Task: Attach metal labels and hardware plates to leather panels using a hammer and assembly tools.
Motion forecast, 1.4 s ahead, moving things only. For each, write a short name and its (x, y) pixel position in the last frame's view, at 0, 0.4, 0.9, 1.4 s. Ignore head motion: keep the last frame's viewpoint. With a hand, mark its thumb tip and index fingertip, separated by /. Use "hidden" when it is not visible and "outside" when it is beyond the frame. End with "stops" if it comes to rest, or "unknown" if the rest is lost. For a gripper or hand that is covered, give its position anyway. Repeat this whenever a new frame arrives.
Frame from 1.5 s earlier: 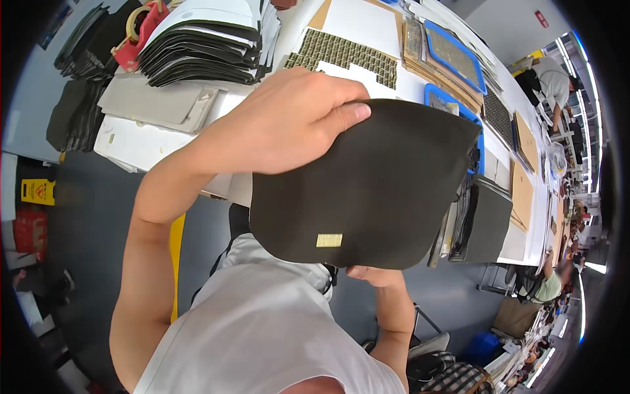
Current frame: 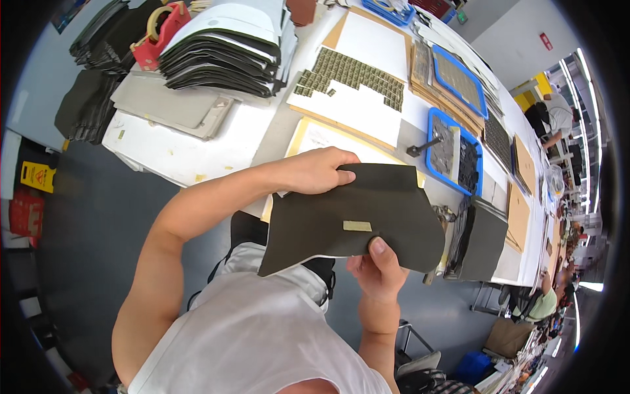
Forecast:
dark leather panel with gold label: (349, 215) (345, 147) outside (231, 17)
left hand: (354, 179)/(358, 177) (333, 89)/(330, 84) outside (354, 52)/(351, 40)
right hand: (377, 244)/(366, 218) (360, 239)/(348, 234) (343, 212)/(335, 207) (350, 176)/(375, 157)

